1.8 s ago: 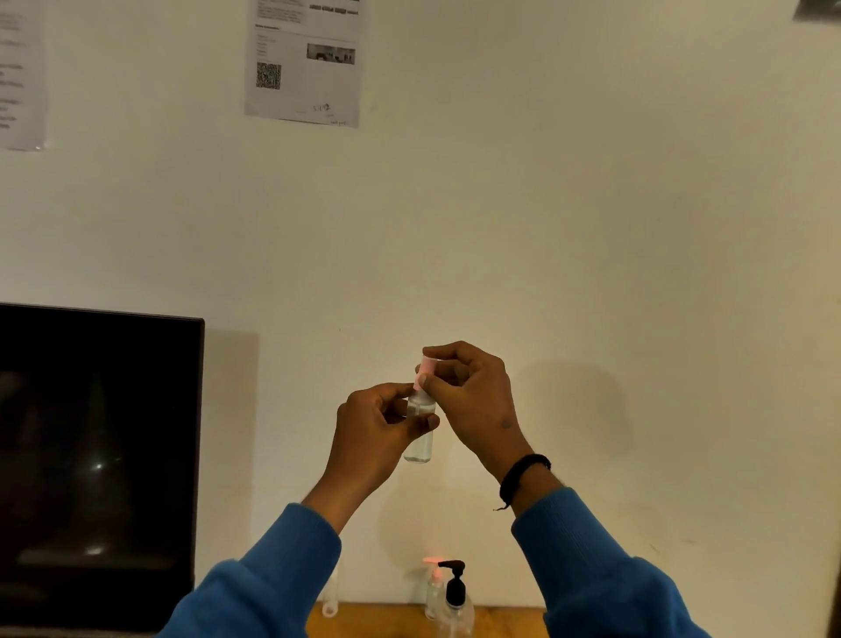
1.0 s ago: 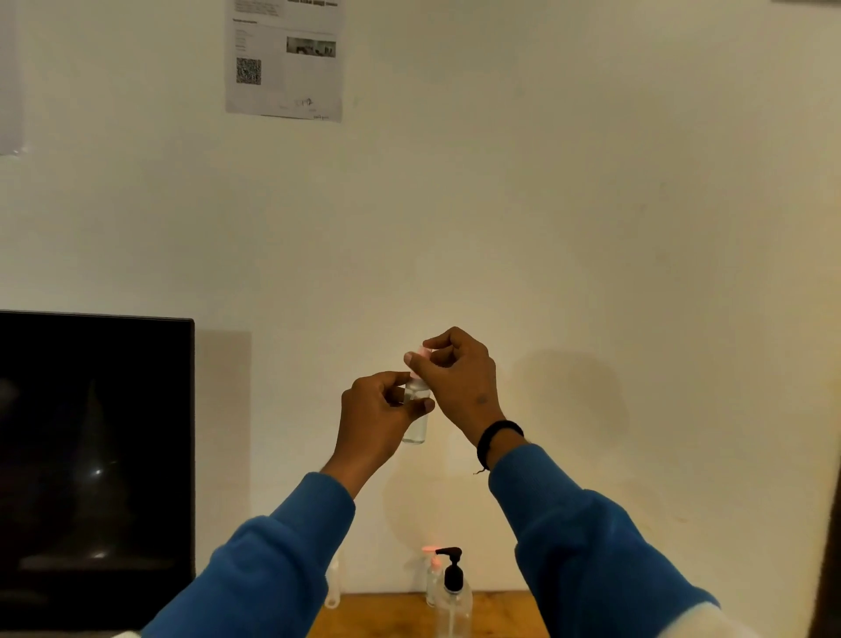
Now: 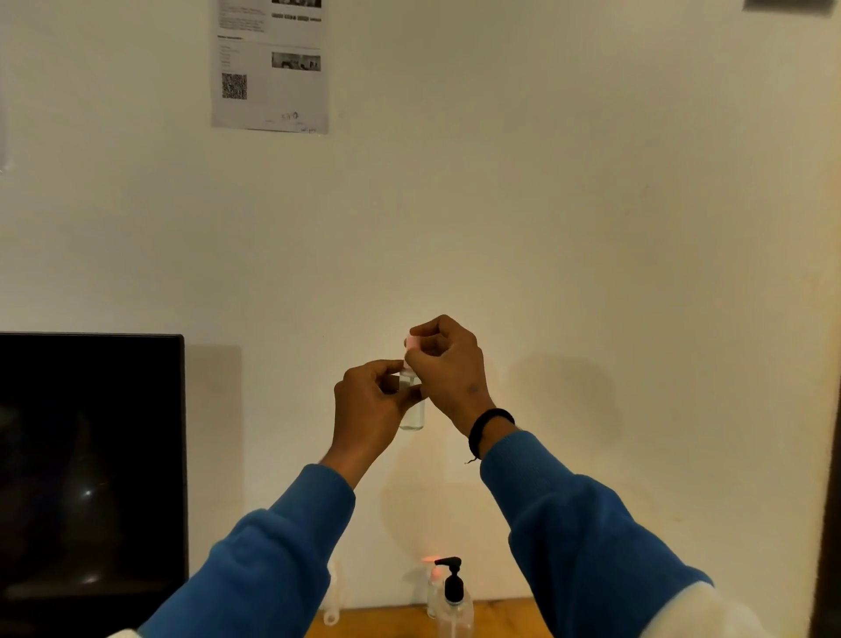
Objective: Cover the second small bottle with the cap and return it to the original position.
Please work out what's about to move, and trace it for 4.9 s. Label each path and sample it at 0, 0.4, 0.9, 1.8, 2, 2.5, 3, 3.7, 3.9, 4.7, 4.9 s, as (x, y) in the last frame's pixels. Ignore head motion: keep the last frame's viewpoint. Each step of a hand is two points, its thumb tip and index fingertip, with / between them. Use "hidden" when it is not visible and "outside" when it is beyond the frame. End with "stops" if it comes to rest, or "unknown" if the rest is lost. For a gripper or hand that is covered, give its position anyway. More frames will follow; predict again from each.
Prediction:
small clear bottle with pink spray top: (413, 403) (408, 409) (411, 415) (409, 418) (406, 421) (391, 467) (378, 550) (376, 594) (379, 593) stops
pink spray cap: (413, 347) (410, 351) (413, 358) (406, 367) (404, 370) (389, 431) (377, 519) (375, 573) (378, 571) stops
left hand: (422, 378)/(407, 362) (416, 383)/(404, 367) (418, 388)/(411, 383) (414, 395)/(406, 381) (413, 398)/(405, 385) (401, 455)/(389, 435) (383, 549)/(374, 527) (378, 592)/(379, 580) stops
right hand: (409, 350)/(413, 336) (399, 358)/(408, 342) (402, 363)/(411, 346) (397, 377)/(399, 350) (400, 367)/(416, 338) (393, 444)/(398, 434) (377, 540)/(383, 527) (379, 591)/(381, 582) (383, 590)/(383, 579) (388, 588)/(390, 577) (388, 589)/(391, 577)

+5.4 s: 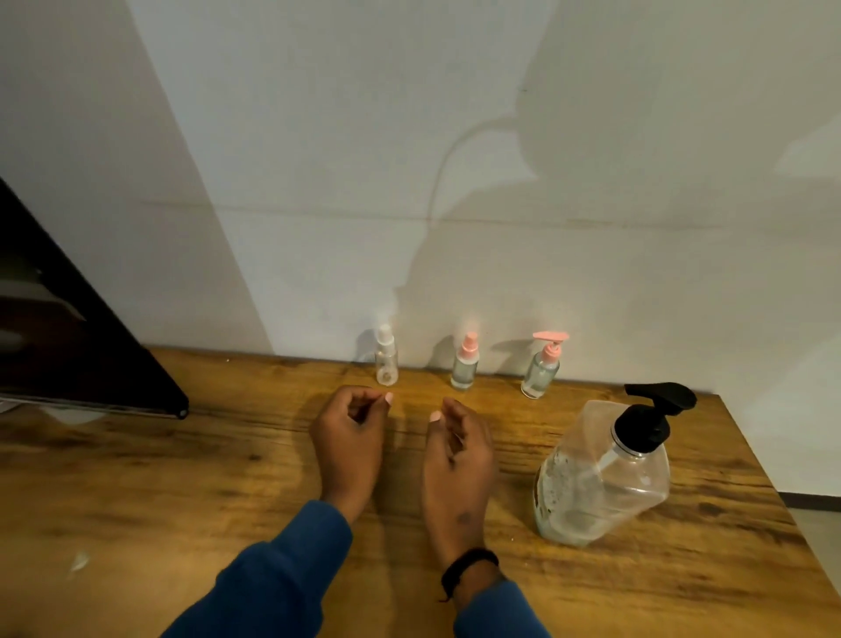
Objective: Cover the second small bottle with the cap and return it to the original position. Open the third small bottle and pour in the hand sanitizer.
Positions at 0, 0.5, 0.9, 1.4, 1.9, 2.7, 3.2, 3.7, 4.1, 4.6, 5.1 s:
small clear bottle for white spray top: (386, 364) (385, 359) (386, 358) (387, 362) (428, 335) hidden hidden hidden hidden hidden hidden
white spray cap with dip tube: (385, 334) (385, 334) (384, 329) (384, 335) (433, 284) hidden hidden hidden hidden hidden hidden
left hand: (390, 395)/(383, 393) (386, 364)/(363, 345) (380, 363)/(372, 346) (382, 371)/(375, 357) (439, 353)/(425, 335) unknown
right hand: (438, 414)/(444, 395) (397, 359)/(411, 348) (384, 359)/(396, 343) (387, 368)/(398, 350) (438, 344)/(445, 317) unknown

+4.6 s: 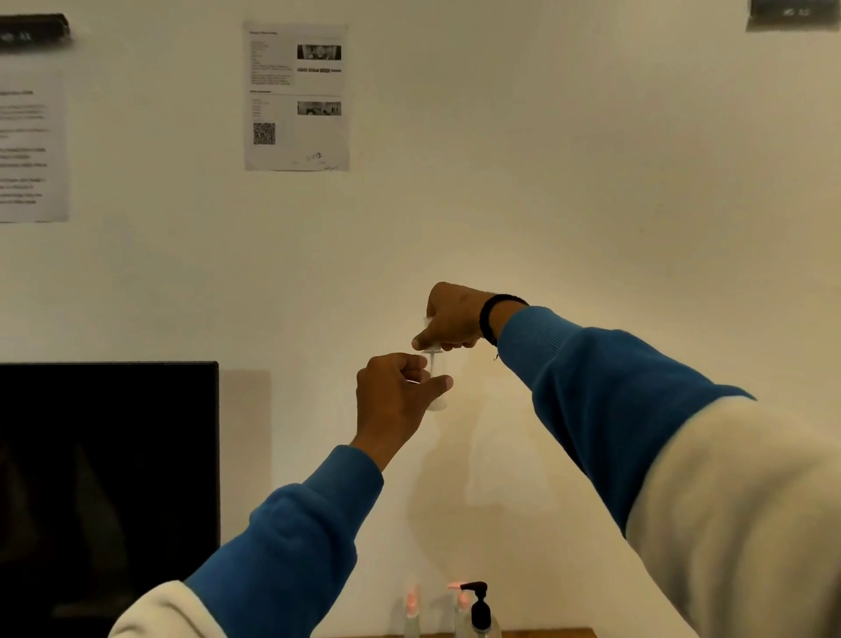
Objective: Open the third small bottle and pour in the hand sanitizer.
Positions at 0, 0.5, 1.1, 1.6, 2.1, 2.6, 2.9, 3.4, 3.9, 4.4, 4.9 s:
small clear bottle for white spray top: (435, 380) (431, 388) (433, 390) (438, 397) (436, 402) (436, 402) (432, 401) (430, 402) (429, 401) (430, 405) (431, 408)
white spray cap with dip tube: (432, 338) (429, 348) (432, 351) (438, 356) (434, 358) (435, 360) (431, 358) (428, 358) (427, 359) (428, 365) (429, 366)
left hand: (446, 370)/(422, 365) (444, 380)/(420, 376) (446, 381)/(421, 373) (451, 389)/(427, 380) (448, 394)/(424, 384) (450, 392)/(424, 382) (445, 393)/(421, 383) (442, 393)/(419, 384) (442, 393)/(419, 384) (443, 397)/(420, 389) (443, 402)/(420, 393)
right hand: (412, 340)/(437, 338) (406, 344)/(434, 343) (416, 352)/(432, 350) (419, 360)/(438, 354) (422, 362)/(432, 358) (422, 363)/(430, 359) (409, 356)/(432, 348) (407, 354)/(427, 349) (403, 356)/(428, 348) stops

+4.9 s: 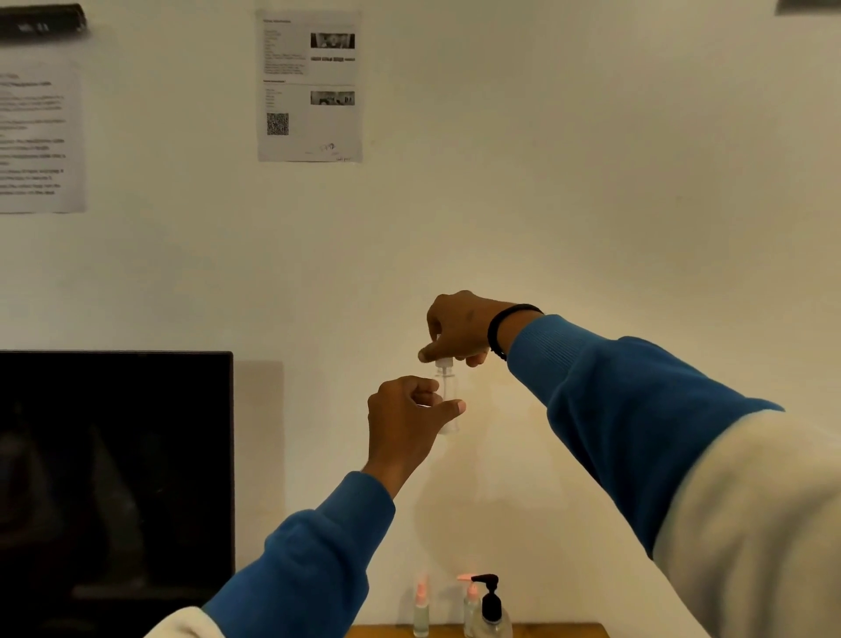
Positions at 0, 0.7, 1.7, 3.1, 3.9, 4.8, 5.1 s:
small clear bottle for white spray top: (445, 400) (441, 394) (440, 391) (420, 378) (394, 446) outside outside
white spray cap with dip tube: (444, 358) (437, 329) (446, 292) (471, 274) (451, 442) outside outside
left hand: (458, 394)/(434, 385) (455, 389)/(431, 382) (456, 396)/(431, 385) (434, 381)/(407, 369) (407, 454)/(385, 441) outside outside
right hand: (420, 354)/(440, 344) (425, 335)/(423, 318) (436, 305)/(428, 286) (460, 284)/(455, 280) (436, 443)/(438, 428) outside outside

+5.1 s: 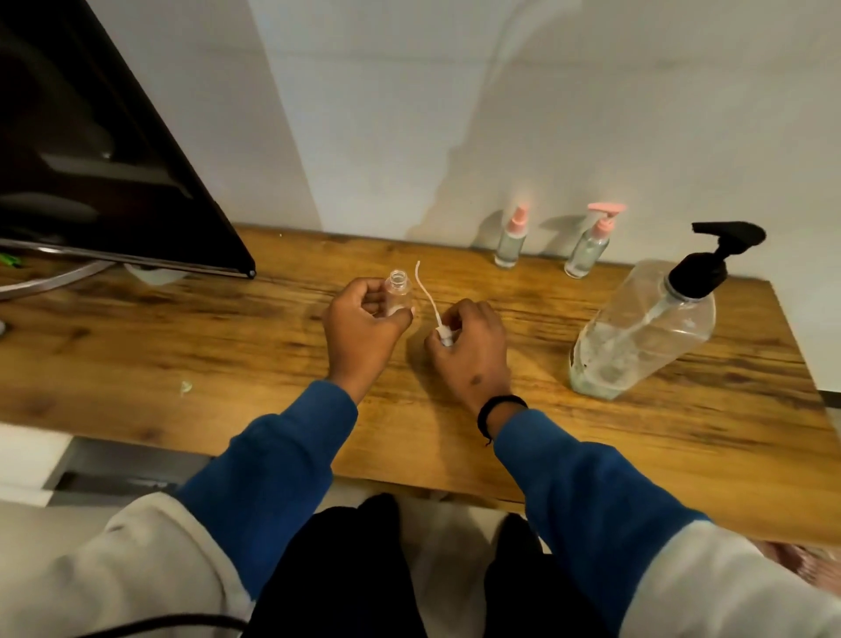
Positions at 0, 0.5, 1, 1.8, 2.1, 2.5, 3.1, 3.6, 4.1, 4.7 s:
small clear bottle for white spray top: (397, 296) (390, 301) (400, 273) (606, 254) (622, 269) (613, 271) (621, 260) (642, 246) (645, 245) (652, 243)
white spray cap with dip tube: (445, 334) (439, 340) (453, 305) stops
left hand: (415, 309)/(394, 286) (408, 316)/(386, 293) (422, 290)/(397, 261) (633, 283)/(601, 233) (640, 290)/(618, 239) (630, 295)/(610, 240) (636, 290)/(621, 226) (651, 280)/(621, 229) (623, 283)/(628, 235) (609, 258)/(614, 221)
right hand: (433, 333)/(445, 324) (427, 340)/(439, 324) (448, 285)/(460, 267) (832, 165)/outside (817, 183)/(811, 204) (764, 225)/(754, 240) (748, 203)/(760, 201) (762, 204)/(752, 177) (747, 215)/(708, 206) (752, 217)/(714, 221)

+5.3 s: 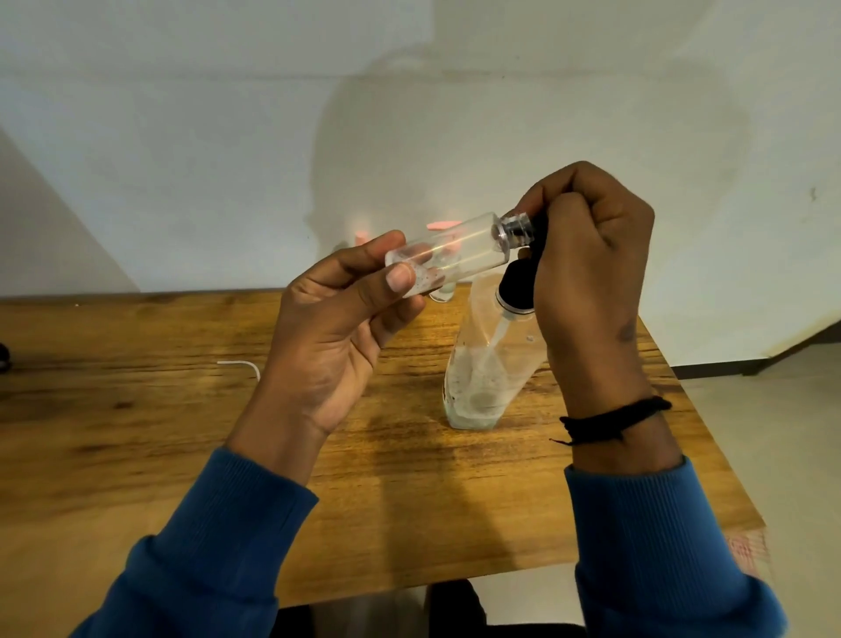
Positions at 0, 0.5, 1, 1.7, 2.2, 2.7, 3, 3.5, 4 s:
left hand: (411, 277)/(407, 240) (404, 279)/(405, 244) (425, 290)/(411, 246) (423, 289)/(411, 240) (421, 291)/(413, 240) (420, 289)/(408, 240) (416, 281)/(406, 234) (421, 279)/(412, 236) (414, 277)/(408, 235)
right hand: (557, 215)/(520, 216) (543, 212)/(506, 225) (544, 215)/(514, 228) (548, 217)/(521, 231) (550, 214)/(521, 229) (543, 218)/(515, 235) (545, 219)/(518, 235) (551, 216)/(522, 232) (542, 219)/(518, 238)

